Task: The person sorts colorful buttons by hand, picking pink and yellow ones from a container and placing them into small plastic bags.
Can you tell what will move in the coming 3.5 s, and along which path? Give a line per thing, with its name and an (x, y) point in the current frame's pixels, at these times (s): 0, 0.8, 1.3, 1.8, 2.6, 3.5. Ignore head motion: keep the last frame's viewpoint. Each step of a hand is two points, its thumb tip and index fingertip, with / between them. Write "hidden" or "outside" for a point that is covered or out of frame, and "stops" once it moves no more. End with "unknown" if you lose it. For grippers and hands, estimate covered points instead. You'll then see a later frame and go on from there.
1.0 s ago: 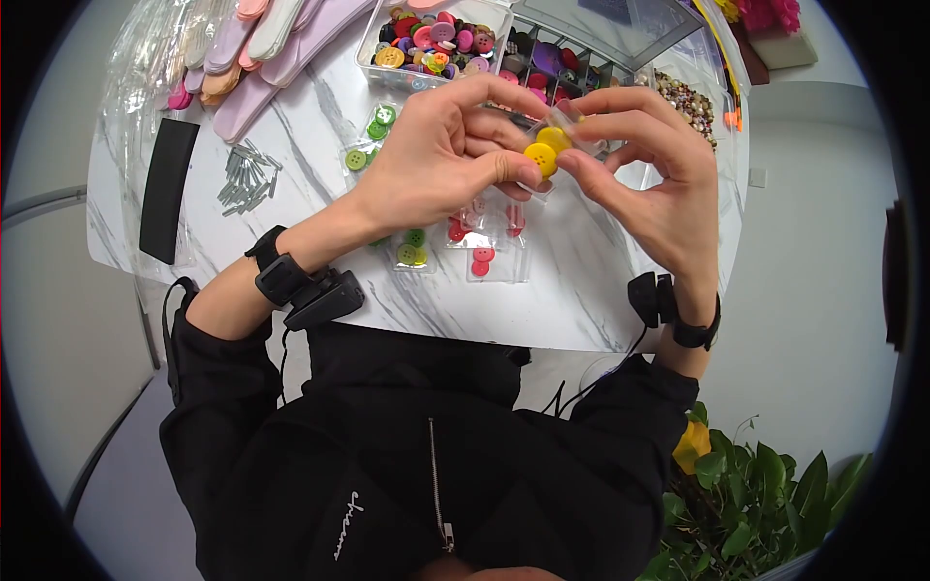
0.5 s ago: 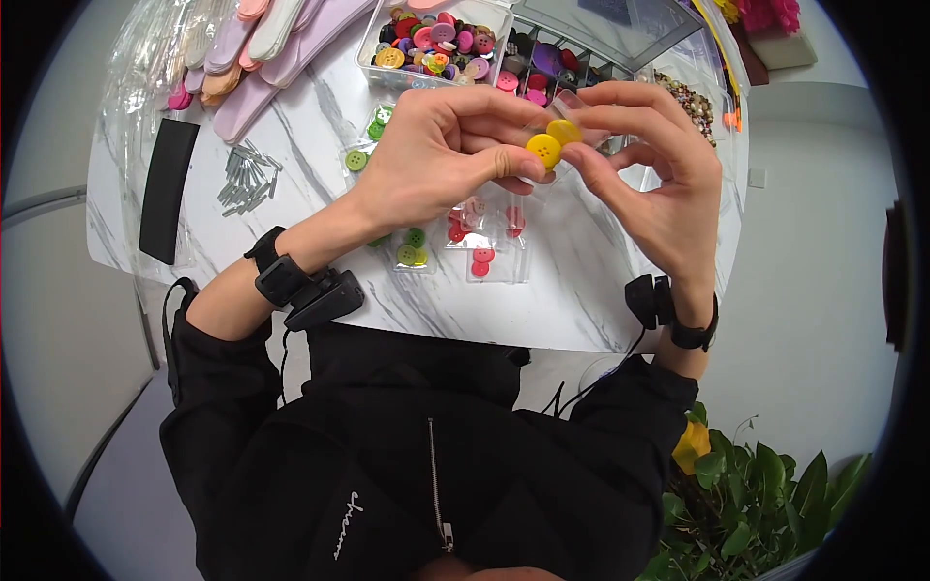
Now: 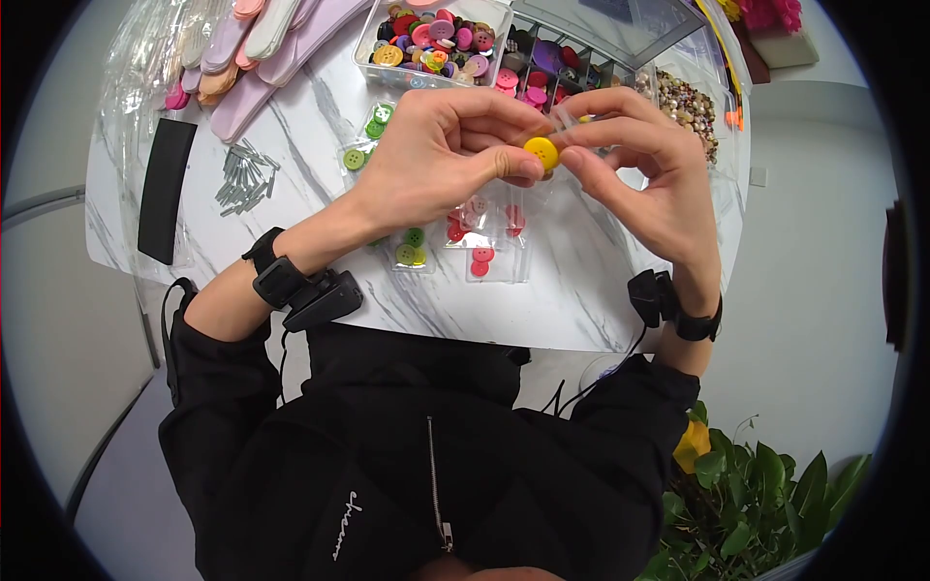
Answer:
small clear plastic bag with yellow buttons: (545, 150) (543, 162) (537, 176) (545, 227) (554, 215) (477, 206)
left hand: (536, 161)/(544, 132) (541, 166)/(533, 166) (540, 162)/(526, 170) (545, 213)/(543, 208) outside/(413, 39) (454, 20)/(540, 141)
right hand: (573, 165)/(568, 142) (565, 155)/(570, 142) (557, 160)/(566, 156) (547, 184)/(562, 200) (599, 176)/(592, 175) (516, 392)/(516, 383)

